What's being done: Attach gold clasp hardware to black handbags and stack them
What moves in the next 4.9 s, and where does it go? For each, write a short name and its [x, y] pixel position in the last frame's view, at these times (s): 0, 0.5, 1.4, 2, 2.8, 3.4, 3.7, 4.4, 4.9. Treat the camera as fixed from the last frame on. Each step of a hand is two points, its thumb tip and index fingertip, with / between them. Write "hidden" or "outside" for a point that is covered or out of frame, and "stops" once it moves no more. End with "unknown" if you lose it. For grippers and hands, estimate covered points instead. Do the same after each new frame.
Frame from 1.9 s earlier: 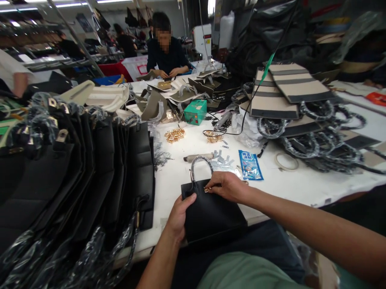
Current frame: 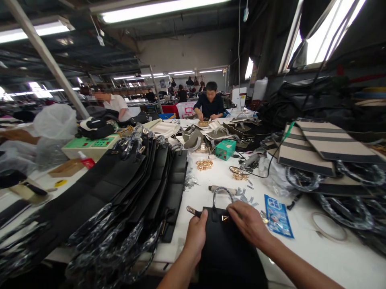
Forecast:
black handbag with wrapped handles: [229, 250] [224, 228] [224, 238] [227, 263] [225, 262] [223, 263] [221, 267] [218, 265] [217, 262]
gold strap loop fitting: hidden [204, 166] [199, 180] [215, 221] [210, 218] stops
left hand: [208, 210]/[212, 217] [203, 206]/[209, 213] [201, 205]/[208, 208] [203, 212]/[208, 212] [201, 211]/[209, 214] [201, 212]/[209, 216] [199, 213]/[209, 217] [200, 213]/[208, 220] [199, 213]/[207, 220]
right hand: [230, 210]/[228, 216] [204, 171]/[204, 169] [202, 178]/[201, 177] [217, 219]/[215, 216] [213, 219]/[209, 215] [209, 218]/[205, 218] [209, 218]/[206, 213] [208, 221]/[208, 217] [207, 221]/[207, 216]

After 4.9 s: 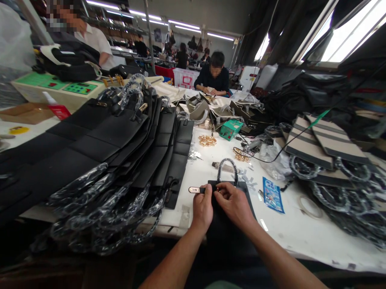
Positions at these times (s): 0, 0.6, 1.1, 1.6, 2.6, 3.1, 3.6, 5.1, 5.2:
black handbag with wrapped handles: [228, 229] [227, 229] [227, 229] [227, 212] [236, 202] [237, 200] [238, 199] outside outside
gold twist clasp: hidden hidden hidden hidden [234, 193] [236, 193] [238, 194] [309, 267] [340, 275]
gold strap loop fitting: [217, 189] [214, 189] hidden hidden [217, 193] [218, 193] [220, 193] outside outside
gold strap loop fitting: hidden hidden hidden hidden hidden [207, 137] [234, 136] outside outside
right hand: [217, 193]/[215, 189] [218, 192]/[212, 190] [214, 192]/[213, 192] [214, 197]/[213, 194] [220, 143]/[218, 142] [209, 140]/[207, 139] [238, 132]/[232, 140] outside outside

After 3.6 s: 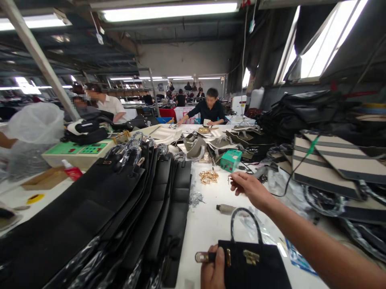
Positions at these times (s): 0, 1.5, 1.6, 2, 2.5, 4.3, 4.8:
black handbag with wrapped handles: [253, 267] hidden hidden hidden outside outside [255, 272]
gold twist clasp: [251, 257] outside hidden hidden hidden hidden hidden
gold strap loop fitting: [230, 179] outside hidden hidden [214, 275] hidden hidden
left hand: [221, 247]/[226, 253] [204, 287]/outside outside unknown
right hand: [233, 176]/[230, 183] outside unknown

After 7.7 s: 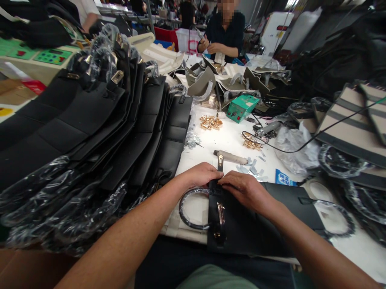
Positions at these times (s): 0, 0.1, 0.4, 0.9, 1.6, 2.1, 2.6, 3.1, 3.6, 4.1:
black handbag with wrapped handles: [265, 221] [266, 221] [270, 223] [274, 224] [276, 224] [280, 221] [282, 221] [281, 222] [276, 224] [283, 234]
gold twist clasp: [221, 212] [221, 212] [220, 212] [222, 211] [223, 207] [224, 205] [222, 206] [221, 207] [221, 205] [243, 209]
gold strap loop fitting: [220, 235] [220, 236] [220, 238] [223, 237] [223, 233] [225, 231] [224, 232] [223, 232] [222, 231] [236, 246]
gold strap loop fitting: [220, 183] [219, 183] [220, 183] [222, 182] [222, 182] [225, 181] [224, 182] [221, 183] [223, 183] [253, 181]
left hand: [229, 175]/[217, 182] [229, 176]/[217, 182] [229, 176]/[217, 183] [230, 174]/[218, 182] [222, 185]/[224, 178] [223, 183]/[224, 177] [223, 186]/[224, 176] [217, 182]/[223, 173] [220, 182]/[222, 172] [241, 173]/[242, 163]
right hand: [225, 187]/[217, 186] [225, 187]/[216, 186] [226, 188]/[218, 186] [225, 186]/[221, 186] [227, 185]/[223, 184] [229, 184]/[225, 185] [228, 185]/[224, 186] [225, 186]/[219, 187] [231, 187]/[223, 188] [282, 196]/[276, 183]

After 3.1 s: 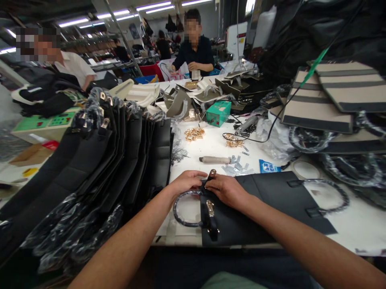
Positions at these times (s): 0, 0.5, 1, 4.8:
black handbag with wrapped handles: [264, 209] [254, 207] [247, 209] hidden
gold strap loop fitting: [206, 185] [203, 185] [216, 177] hidden
black handbag with wrapped handles: [51, 181] [51, 181] [51, 181] [22, 195]
left hand: [202, 186]/[209, 176] [202, 185]/[206, 175] [202, 173]/[209, 164] [63, 144]/[68, 148]
right hand: [210, 187]/[205, 189] [211, 187]/[204, 190] [239, 184]/[238, 174] unknown

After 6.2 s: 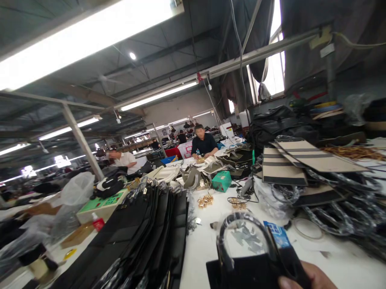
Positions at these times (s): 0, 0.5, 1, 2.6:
black handbag with wrapped handles: hidden hidden [226, 257] [238, 266]

